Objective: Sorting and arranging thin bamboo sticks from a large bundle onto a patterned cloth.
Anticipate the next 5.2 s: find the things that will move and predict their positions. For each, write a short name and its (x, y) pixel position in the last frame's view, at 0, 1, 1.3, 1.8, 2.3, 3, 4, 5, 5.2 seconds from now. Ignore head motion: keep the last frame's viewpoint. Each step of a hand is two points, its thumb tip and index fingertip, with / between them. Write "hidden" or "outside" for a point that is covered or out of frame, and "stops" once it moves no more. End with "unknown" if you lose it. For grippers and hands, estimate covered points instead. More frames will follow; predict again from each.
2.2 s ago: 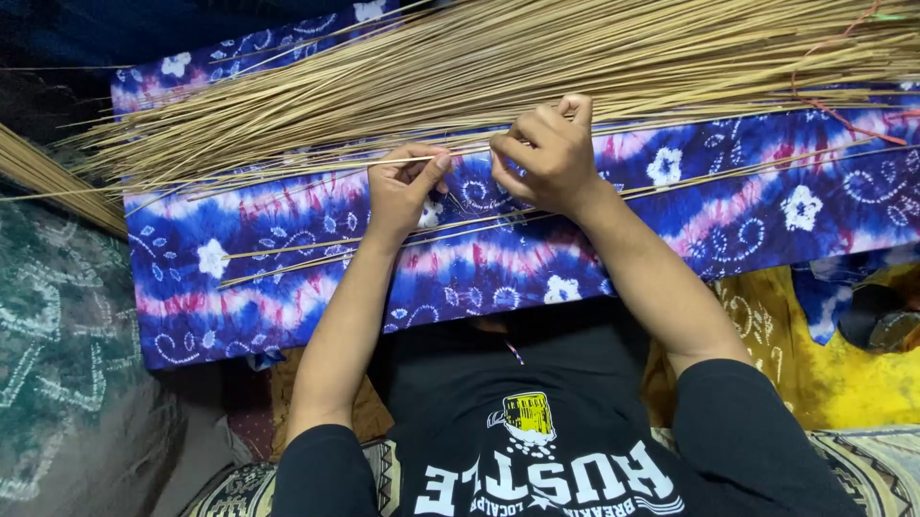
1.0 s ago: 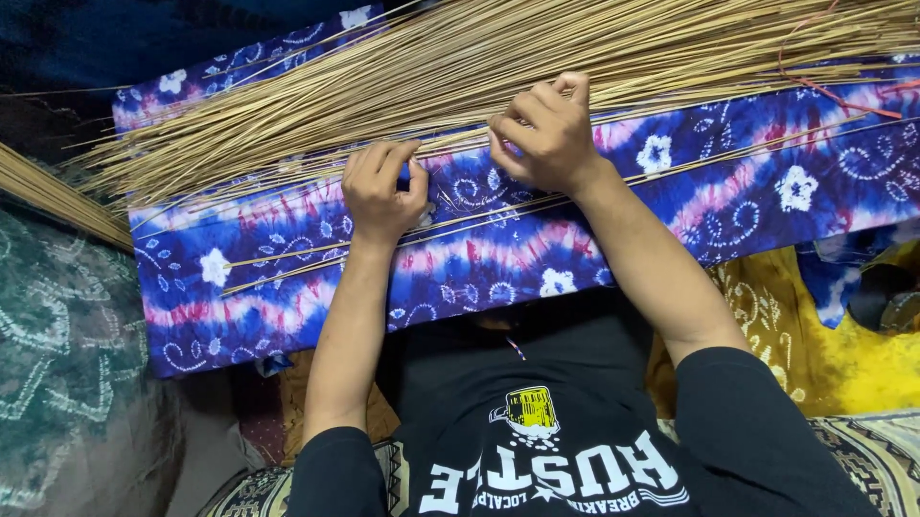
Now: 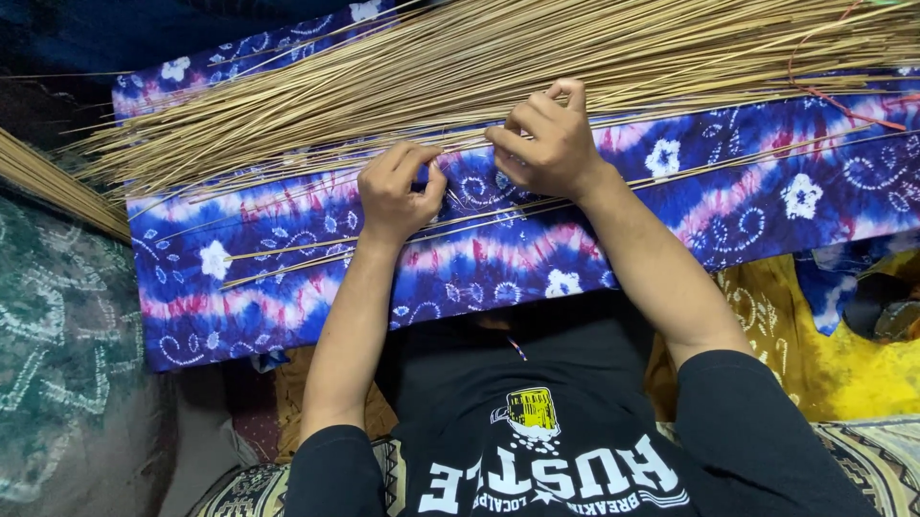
left hand: (431, 162)/(441, 153) (431, 156)/(432, 161) (425, 156)/(430, 157) (443, 164)/(447, 163) (446, 166)/(451, 166) (442, 159)/(444, 158) (397, 158)/(397, 161) (398, 159)/(401, 163) (401, 160)/(404, 164)
right hand: (495, 133)/(489, 132) (504, 131)/(493, 129) (502, 130)/(499, 123) (491, 146)/(487, 144) (490, 147)/(498, 156) (494, 143)/(498, 143) (548, 117)/(542, 111) (533, 115)/(541, 119) (529, 118)/(534, 123)

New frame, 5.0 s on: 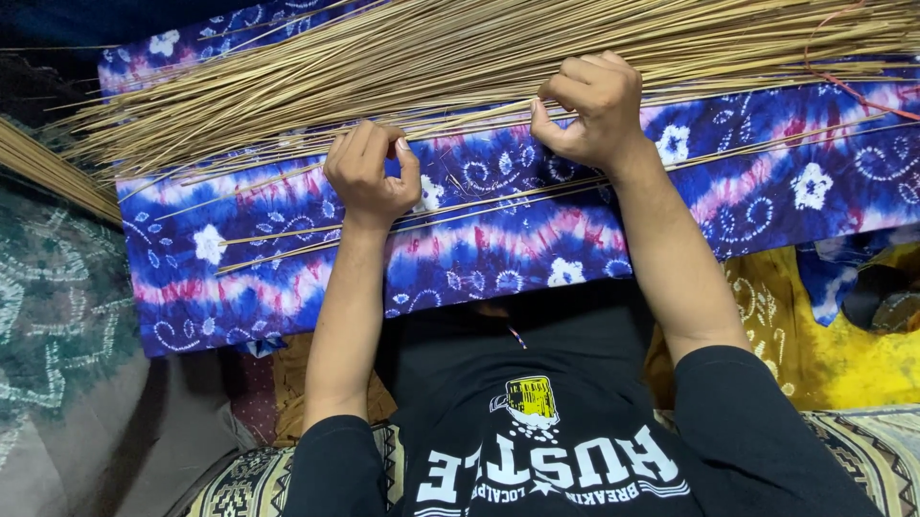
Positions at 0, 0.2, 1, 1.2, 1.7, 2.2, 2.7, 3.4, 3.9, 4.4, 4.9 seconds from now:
thin bamboo stick: (448, 126) (448, 127) (423, 163) (417, 166) (421, 164) (417, 165) (416, 164) (441, 143) (439, 144) (445, 139) (467, 143)
left hand: (398, 142)/(402, 147) (402, 144)/(404, 148) (466, 159)/(460, 155) (465, 162)/(464, 159) (458, 167)/(463, 160) (465, 164)/(465, 158) (462, 167)/(464, 158) (454, 148)/(454, 144) (446, 147)/(446, 143) (440, 149)/(446, 144) (463, 150)/(461, 148)
right hand: (539, 98)/(547, 102) (535, 101)/(539, 106) (480, 156)/(497, 157) (479, 162)/(481, 154) (483, 162)/(481, 153) (488, 158)/(488, 155) (486, 159)/(489, 155) (509, 131)/(515, 128) (517, 124)/(522, 120) (514, 122)/(512, 119) (497, 135)/(491, 139)

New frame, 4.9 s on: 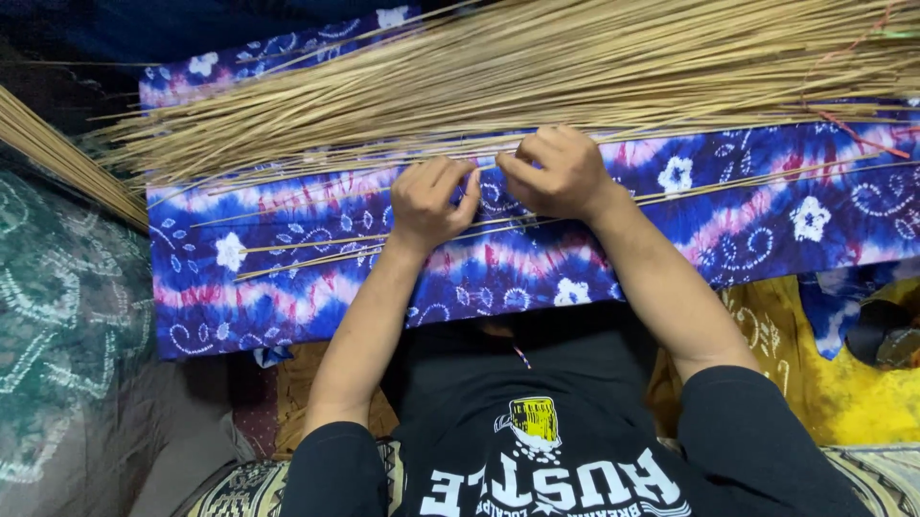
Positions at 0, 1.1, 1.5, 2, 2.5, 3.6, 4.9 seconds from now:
thin bamboo stick: (482, 165) (492, 152) (492, 153) (489, 150) (475, 180) (439, 179) (469, 147)
left hand: (477, 171)/(476, 170) (459, 164)/(461, 163) (452, 164)/(455, 163) (438, 164)/(441, 165) (472, 181)/(465, 180) (472, 186)/(468, 183) (419, 170)/(423, 165)
right hand: (510, 159)/(504, 162) (528, 141)/(520, 145) (535, 141)/(517, 143) (532, 137)/(522, 139) (496, 173)/(500, 174) (494, 182)/(481, 178) (573, 115)/(553, 131)

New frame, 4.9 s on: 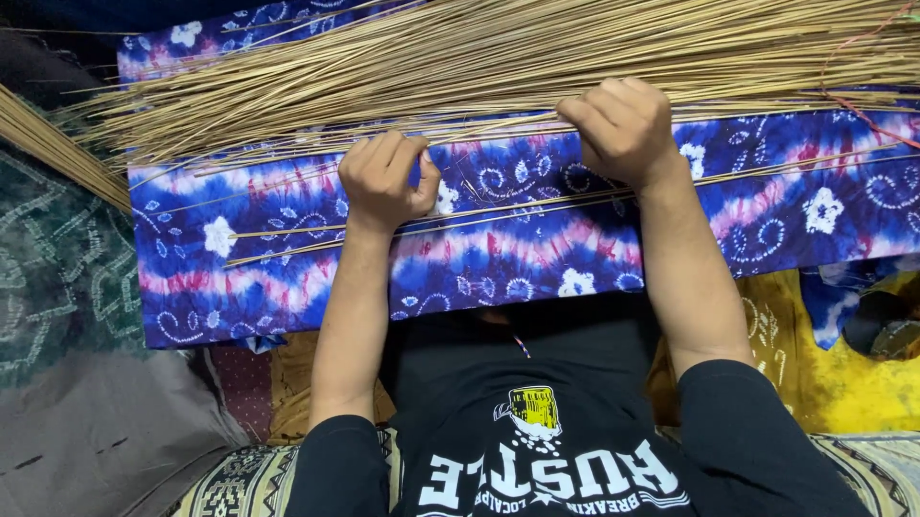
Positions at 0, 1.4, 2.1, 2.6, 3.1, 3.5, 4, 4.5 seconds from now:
thin bamboo stick: (474, 131) (493, 103) (487, 91) (482, 87) (479, 92) (475, 98) (458, 130) (431, 161)
left hand: (421, 154)/(425, 149) (401, 147)/(406, 140) (406, 142)/(415, 137) (396, 138)/(403, 134) (395, 144)/(401, 144) (394, 145)/(400, 148) (404, 157)/(412, 155) (449, 168)/(456, 163)
right hand: (586, 98)/(563, 114) outside (813, 2)/outside (782, 4)/outside (738, 9)/outside (666, 26)/(655, 26) (579, 81)/(572, 82) (517, 152)/(496, 144)

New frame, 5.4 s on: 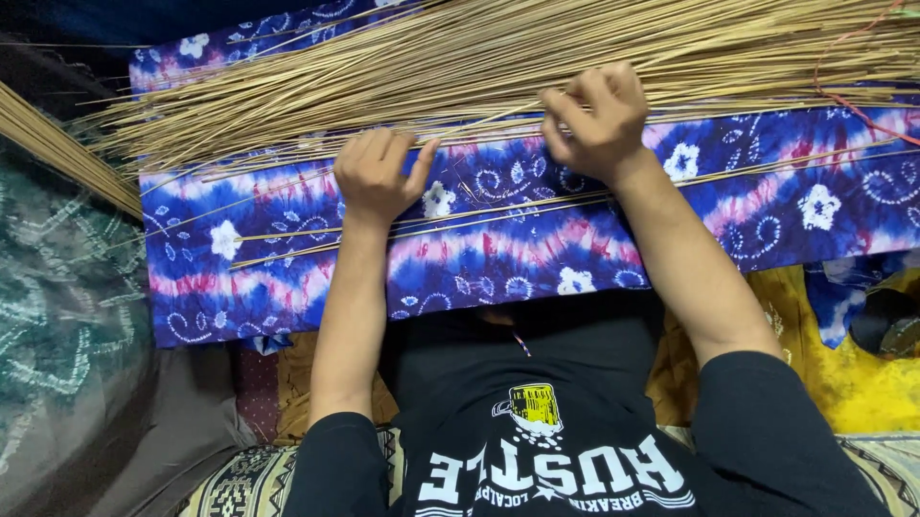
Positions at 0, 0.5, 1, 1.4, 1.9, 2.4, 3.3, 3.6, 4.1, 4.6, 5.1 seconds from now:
thin bamboo stick: (402, 146) (376, 180) (344, 175) (325, 191) (310, 180) (311, 180) (306, 180) (306, 182) (312, 183) (320, 181) (323, 181)
left hand: (439, 138)/(415, 145) (480, 165)/(484, 158) (449, 160)/(448, 162) (465, 168)/(454, 173) (419, 157)/(412, 166) (404, 152)/(401, 157) (409, 153)/(405, 161) (409, 155)/(406, 163) (413, 156)/(412, 161) stops
right hand: (553, 106)/(549, 99) (508, 165)/(501, 159) (540, 151)/(545, 141) (536, 150)/(541, 144) (594, 110)/(585, 102) (594, 79)/(602, 81) (618, 69)/(615, 70) (616, 63)/(613, 66) (623, 61)/(627, 68) (626, 67)/(629, 70) (615, 68)/(614, 68)

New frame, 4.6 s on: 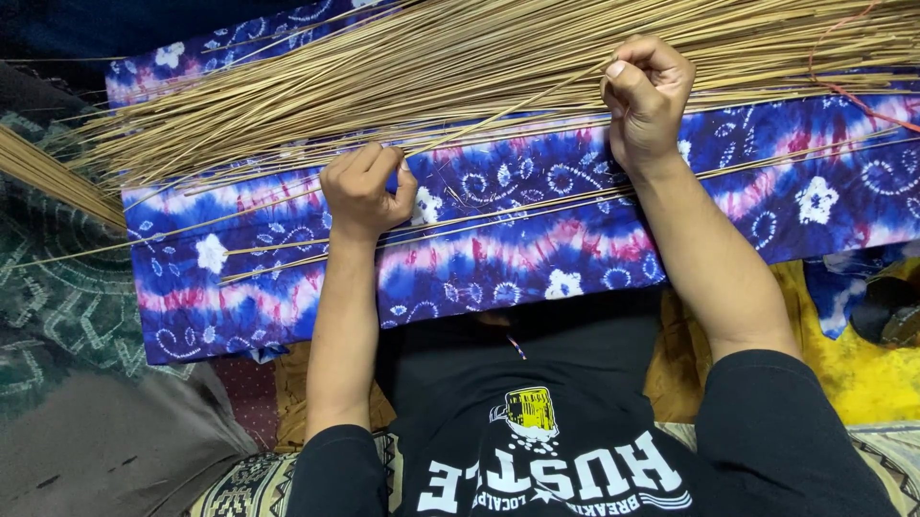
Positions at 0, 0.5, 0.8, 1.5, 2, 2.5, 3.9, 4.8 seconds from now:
thin bamboo stick: (302, 195) (305, 196) (305, 195) (304, 195) (307, 198) (225, 204) (202, 218) (202, 228)
left hand: (399, 165)/(398, 171) (397, 163)/(397, 165) (396, 162)/(397, 162) (394, 160)/(395, 163) (409, 165)/(408, 173) (450, 169)/(444, 172) (459, 167)/(457, 165) (487, 190)/(483, 194)
right hand: (612, 66)/(615, 69) (601, 69)/(599, 68) (599, 69)/(594, 63) (594, 69)/(592, 67) (568, 94)/(581, 93) (511, 167)/(502, 162) (509, 155)/(500, 161) (498, 182)/(495, 181)

